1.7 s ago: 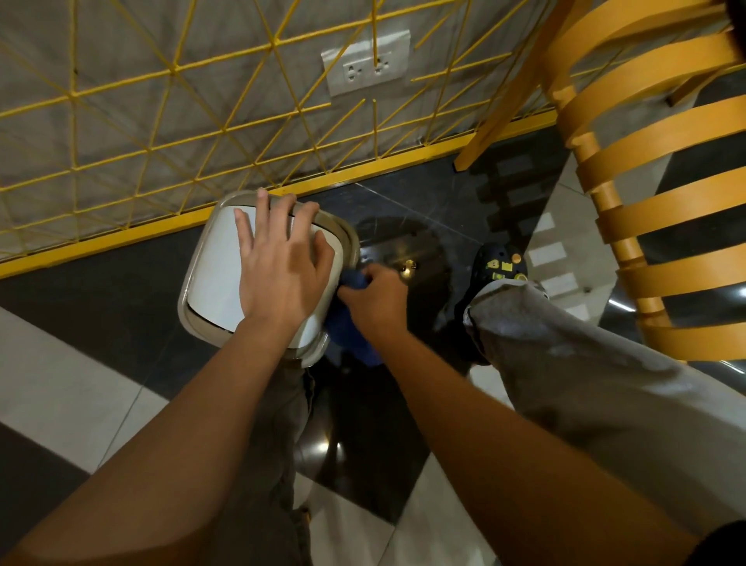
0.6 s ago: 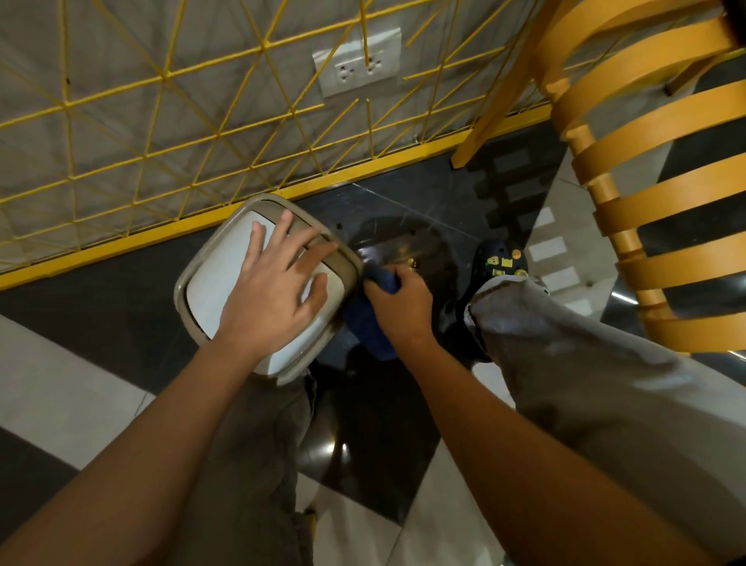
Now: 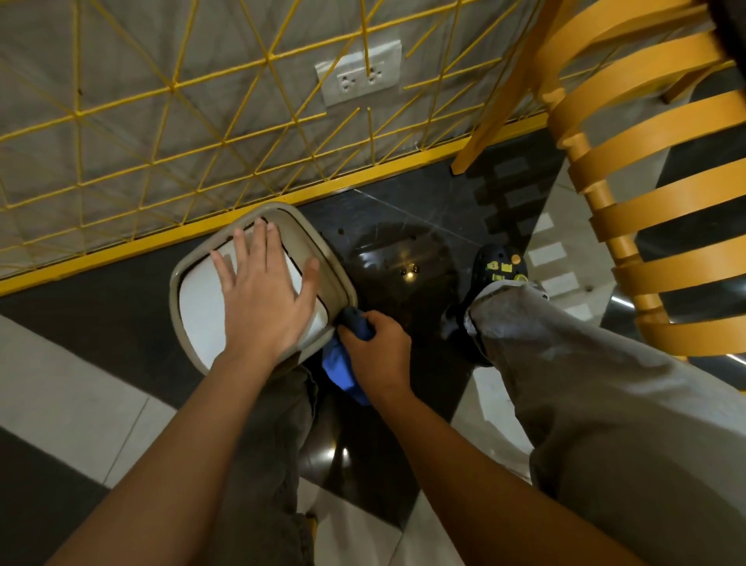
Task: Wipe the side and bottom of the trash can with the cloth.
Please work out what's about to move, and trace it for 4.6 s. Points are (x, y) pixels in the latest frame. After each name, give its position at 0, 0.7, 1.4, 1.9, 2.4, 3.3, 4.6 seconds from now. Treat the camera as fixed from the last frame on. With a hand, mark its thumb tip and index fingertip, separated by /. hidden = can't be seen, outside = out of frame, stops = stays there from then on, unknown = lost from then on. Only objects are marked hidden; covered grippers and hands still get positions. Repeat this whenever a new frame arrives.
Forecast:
blue cloth: (345, 359) (379, 316) (372, 347) (352, 280) (377, 341) (377, 318) (330, 235)
left hand: (310, 255)/(268, 219) (322, 268)/(281, 224) (331, 273)/(297, 233) (329, 271)/(298, 234) (320, 266)/(298, 233) (323, 269)/(302, 236) (326, 276)/(305, 240)
right hand: (343, 326)/(350, 335) (357, 282)/(363, 282) (356, 310)/(353, 302) (335, 249)/(337, 241) (351, 303)/(346, 303) (352, 280)/(350, 288) (311, 211)/(315, 217)

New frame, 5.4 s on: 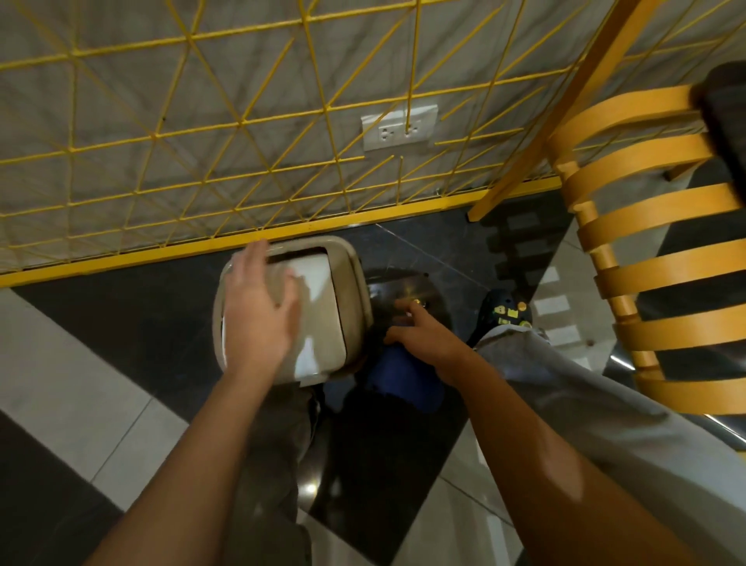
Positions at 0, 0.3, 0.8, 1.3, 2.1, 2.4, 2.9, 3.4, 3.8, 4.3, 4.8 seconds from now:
small beige trash can with white swing lid: (294, 310) (294, 317) (318, 314) (327, 302) (326, 302) (335, 300) stops
blue cloth: (403, 376) (399, 380) (353, 444) (429, 430) (384, 310) (389, 308) (366, 317) (413, 271) (411, 261) (393, 295) (397, 259)
left hand: (288, 263)/(259, 232) (226, 310)/(221, 329) (267, 244)/(266, 249) (333, 292)/(295, 240) (347, 317)/(302, 247) stops
right hand: (384, 337)/(387, 307) (369, 348)/(370, 312) (338, 416)/(337, 381) (394, 399)/(399, 381) (388, 312)/(386, 305) (395, 266)/(396, 267) (372, 271)/(366, 269) (422, 231)/(417, 230) (401, 232)/(396, 233) (399, 298)/(391, 290) (409, 266)/(405, 255)

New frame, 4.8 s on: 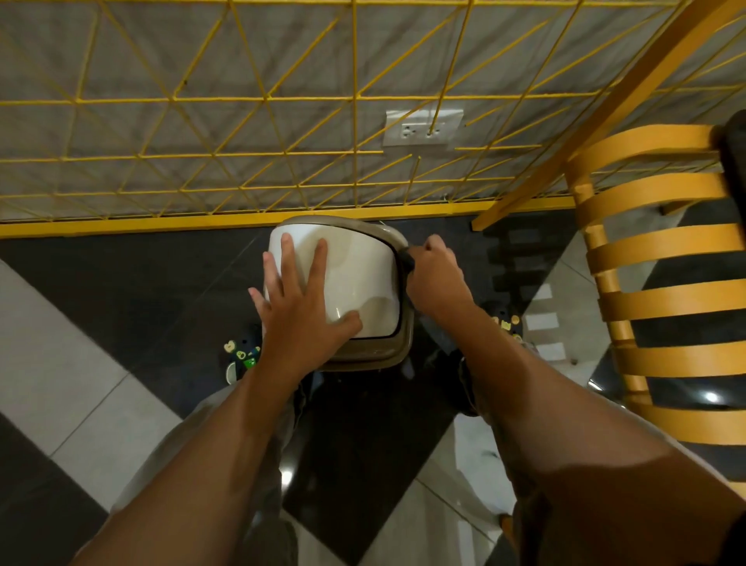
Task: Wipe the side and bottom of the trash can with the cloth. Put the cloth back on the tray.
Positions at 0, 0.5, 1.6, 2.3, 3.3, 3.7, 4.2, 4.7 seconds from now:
small beige trash can with white swing lid: (342, 293) (347, 291) (352, 289) (361, 283) (345, 250) stops
blue cloth: (407, 259) (439, 348) (453, 355) (454, 408) outside hidden outside outside
left hand: (357, 312)/(319, 235) (356, 317)/(333, 238) (322, 345)/(318, 298) (301, 304)/(286, 256) outside/(734, 294) unknown
right hand: (418, 267)/(415, 256) (445, 302)/(432, 308) (427, 320)/(413, 265) (428, 363)/(401, 307) outside/(745, 298) unknown

